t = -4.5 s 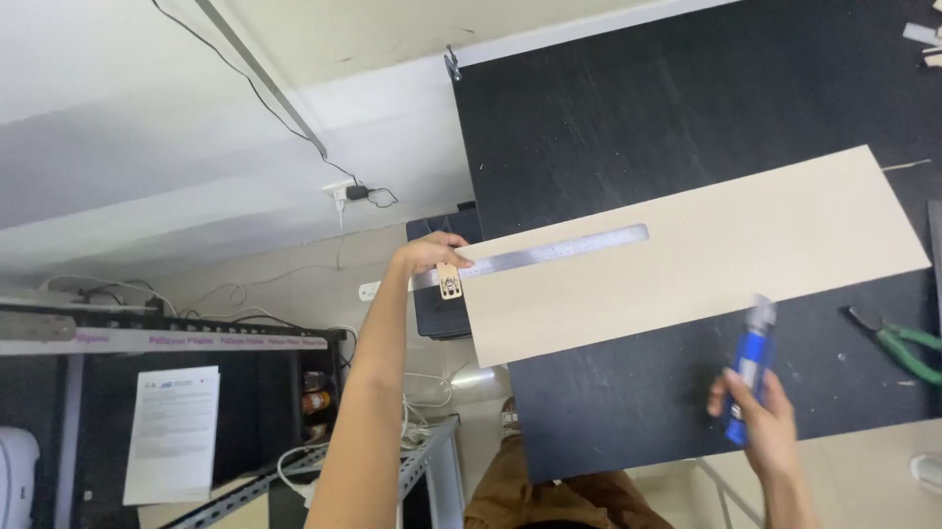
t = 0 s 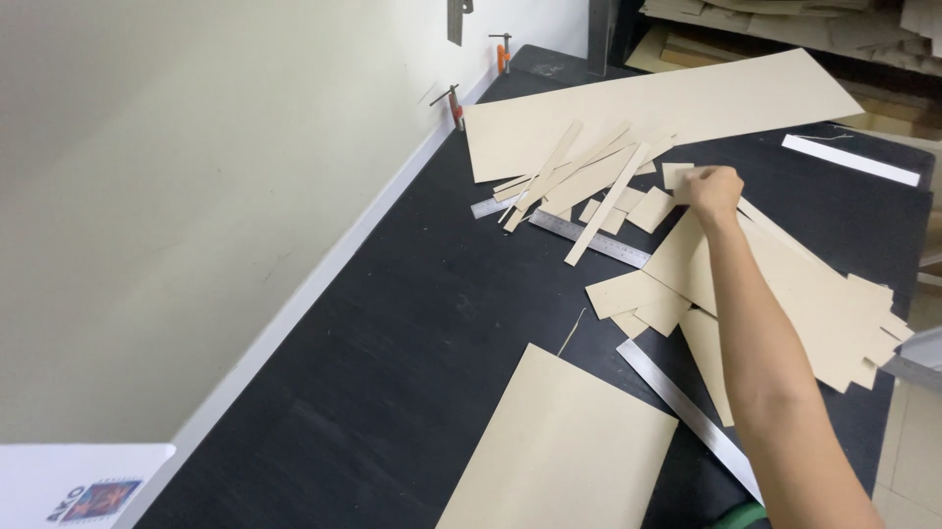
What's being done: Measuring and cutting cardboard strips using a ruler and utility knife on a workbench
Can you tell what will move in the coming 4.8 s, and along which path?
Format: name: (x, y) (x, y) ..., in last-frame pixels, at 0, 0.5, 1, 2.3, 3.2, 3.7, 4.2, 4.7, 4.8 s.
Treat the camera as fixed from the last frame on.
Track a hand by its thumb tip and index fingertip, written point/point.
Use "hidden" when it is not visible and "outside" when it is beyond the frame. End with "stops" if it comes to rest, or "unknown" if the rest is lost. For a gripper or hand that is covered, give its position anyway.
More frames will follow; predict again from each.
small stack of cardboard squares: (679, 178) (690, 176) (565, 430) outside outside outside outside outside outside
right hand: (685, 179)/(699, 176) (671, 188)/(710, 167) (570, 440)/(559, 390) outside outside outside outside outside outside

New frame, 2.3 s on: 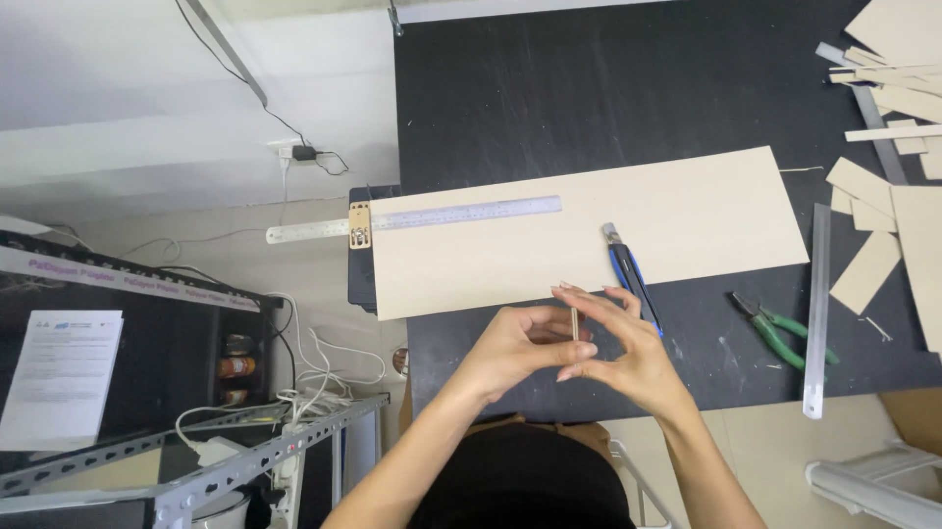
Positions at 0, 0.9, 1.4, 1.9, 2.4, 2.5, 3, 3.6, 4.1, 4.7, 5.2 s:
blue utility knife: (630, 278) (630, 278) (630, 278) (630, 278) (630, 278) (630, 278) (630, 278) (630, 278) (630, 278) (630, 278) (607, 232)
small stack of cardboard squares: (574, 325) (565, 311) (584, 202) (567, 173) (549, 195) (548, 191) (555, 192) (570, 186) stops
left hand: (594, 355)/(591, 325) (593, 323)/(577, 305) (556, 219)/(560, 199) (410, 220)/(380, 199) (404, 220)/(353, 191) (406, 219)/(352, 188) (413, 215)/(356, 176) (535, 228)/(543, 210) (539, 206)/(544, 203) (542, 204)/(568, 187) (543, 208)/(567, 190)
right hand: (553, 383)/(563, 302) (564, 343)/(585, 312) (590, 220)/(591, 219) (572, 188)/(578, 185) (559, 209)/(563, 206) (558, 204)/(562, 201) (565, 204)/(567, 203) (578, 202)/(580, 198) (570, 205)/(571, 202) (569, 211)/(582, 198) (604, 234)/(613, 216)

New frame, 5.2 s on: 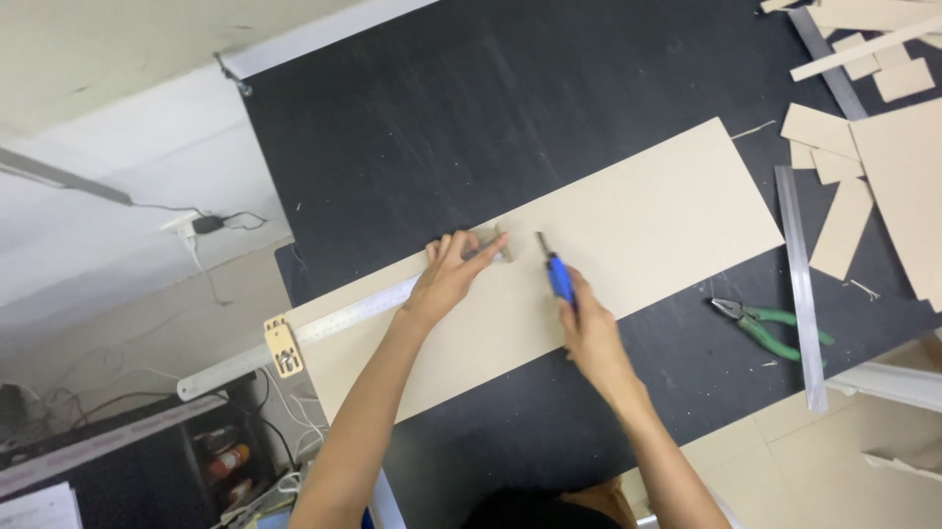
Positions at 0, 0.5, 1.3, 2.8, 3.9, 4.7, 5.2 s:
steel ruler with wooden stop: (343, 317) (348, 316) (344, 317) (387, 395) (385, 408) stops
blue utility knife: (562, 285) (525, 268) (524, 226) (537, 274) (623, 375) (614, 390) (609, 388)
small stack of cardboard squares: (502, 242) (502, 241) (510, 244) (603, 438) (607, 431) (573, 438) (576, 434)
left hand: (483, 269)/(505, 243) (484, 267)/(505, 241) (482, 268)/(503, 243) (313, 416)/(313, 419) (535, 413)/(548, 400) (546, 434)/(565, 398) (544, 442)/(561, 393)
right hand: (561, 309)/(564, 277) (537, 285)/(523, 256) (514, 258)/(536, 211) (510, 335)/(547, 293) (597, 436)/(637, 398) (578, 422)/(592, 416) (575, 427)/(595, 416)

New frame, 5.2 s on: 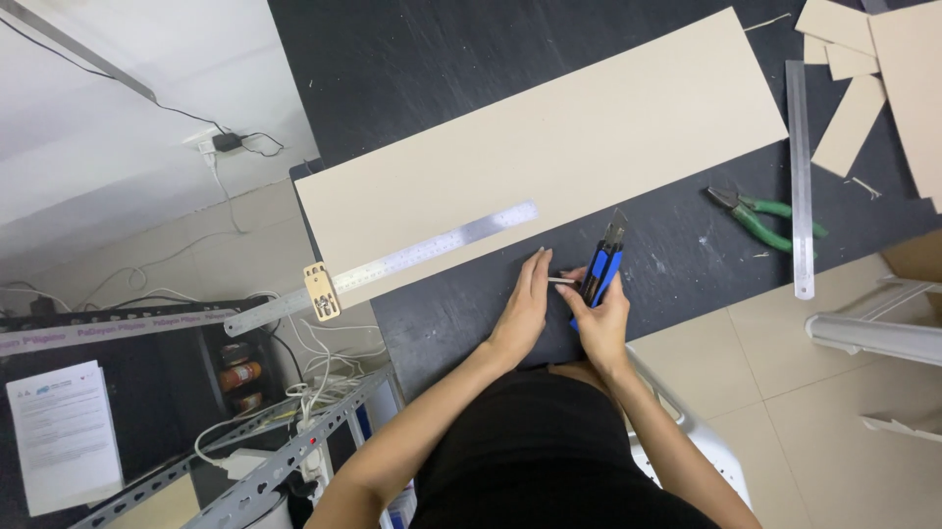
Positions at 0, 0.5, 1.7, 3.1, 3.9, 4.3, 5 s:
long cardboard sheet: (545, 169) (545, 169) (545, 169) (545, 169) (545, 169) (561, 133) (660, 115)
steel ruler with wooden stop: (384, 267) (378, 266) (378, 260) (384, 261) (398, 263) (397, 258) (319, 259)
blue utility knife: (601, 270) (602, 200) (575, 211) (573, 177) (659, 202) (622, 194) outside
small stack of cardboard squares: (561, 279) (547, 201) (536, 195) (545, 197) (602, 263) stops
left hand: (532, 301)/(550, 248) (509, 244)/(524, 216) (513, 217)/(545, 201) (512, 218)/(543, 197) (366, 264)/(341, 249) (361, 265)/(342, 255) (273, 325)/(271, 320)
right hand: (562, 284)/(581, 274) (558, 222)/(584, 205) (563, 235)/(579, 210) (559, 207)/(587, 165) (632, 196)/(642, 194) (585, 168)/(613, 175) (670, 15)/outside

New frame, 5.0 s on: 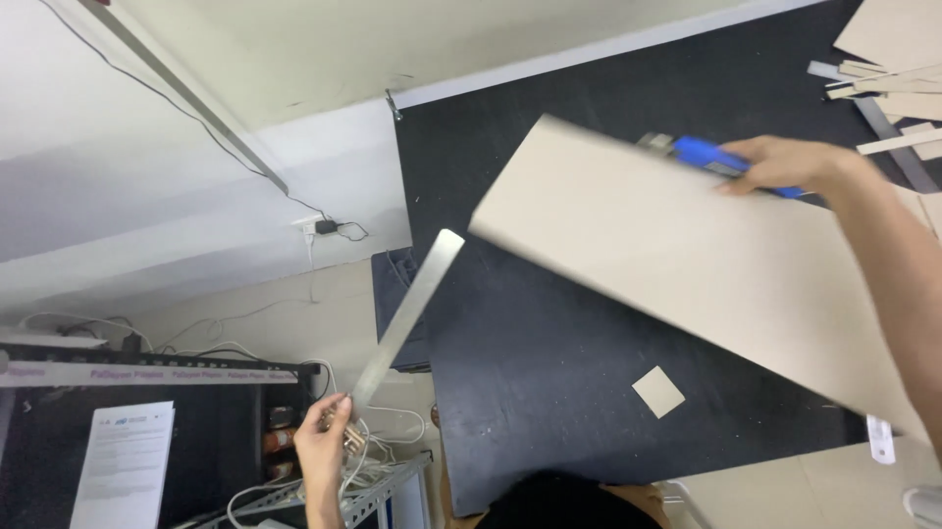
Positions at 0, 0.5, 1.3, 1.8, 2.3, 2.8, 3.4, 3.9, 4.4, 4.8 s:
long cardboard sheet: (714, 264) (601, 303) stops
steel ruler with wooden stop: (390, 345) (411, 354) (433, 315) (430, 319) (431, 323) (426, 310) stops
blue utility knife: (718, 162) (554, 212) (568, 243) (653, 324) (663, 349) (607, 240) (613, 251) (608, 257) (615, 266) (619, 261)
small stack of cardboard squares: (658, 391) (658, 391) (658, 391) (658, 391) (628, 380) (576, 258) stops
left hand: (346, 402)/(344, 397) (373, 371)/(351, 352) (396, 328)/(387, 296) (526, 320)/(538, 291) (534, 285)/(534, 285) (555, 262)/(560, 241) (556, 267)/(568, 252) (553, 271)/(566, 257) (549, 271)/(565, 261) (548, 273)/(562, 267)
right hand: (721, 193)/(706, 168) (563, 242)/(557, 216) (549, 273)/(590, 259) (631, 355)/(652, 344) (634, 380)/(655, 367) (580, 271)/(592, 258) (585, 274)/(600, 266) (585, 279)/(599, 271) (587, 275)/(605, 267) (590, 277)/(608, 258)

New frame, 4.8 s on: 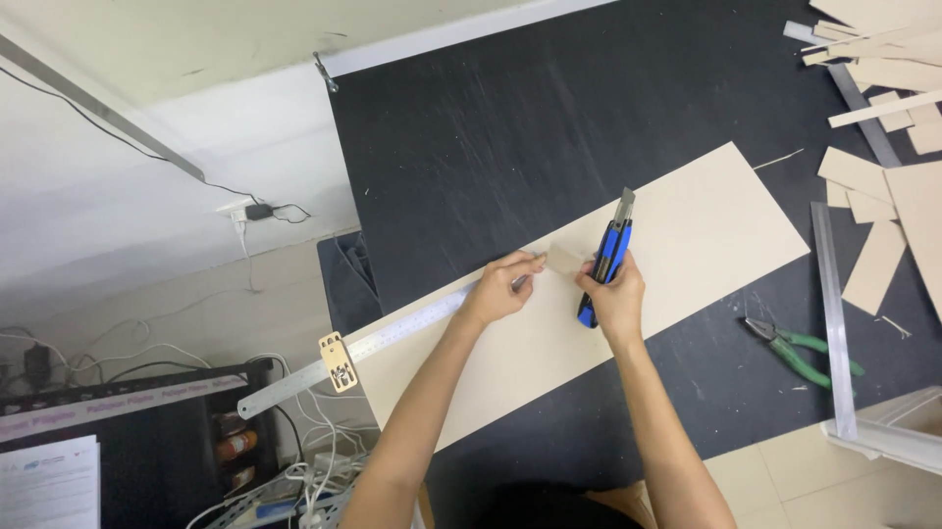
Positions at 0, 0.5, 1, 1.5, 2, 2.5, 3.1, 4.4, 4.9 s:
steel ruler with wooden stop: (393, 332) (391, 332) (395, 330) (402, 329) (419, 316) (423, 315) (416, 320) (419, 404) (435, 412)
blue utility knife: (608, 257) (537, 226) (547, 222) (592, 264) (575, 266) (571, 261) (569, 229) (570, 304) (582, 330)
small stack of cardboard squares: (564, 262) (539, 249) (542, 248) (542, 248) (545, 248) (543, 248) (555, 248) (553, 336) (570, 350)
left hand: (532, 275)/(548, 269) (516, 262)/(532, 243) (519, 261)/(545, 243) (519, 263)/(546, 240) (521, 263)/(547, 239) (521, 265)/(546, 242) (521, 267)/(546, 242) (350, 420)/(350, 449) (370, 423)/(375, 446)
right hand: (577, 276)/(596, 254) (557, 259)/(555, 231) (552, 259)/(559, 230) (592, 294)/(595, 261) (594, 300)/(578, 269) (596, 296)/(574, 269) (559, 267)/(587, 215) (561, 344)/(578, 313) (583, 361)/(596, 330)

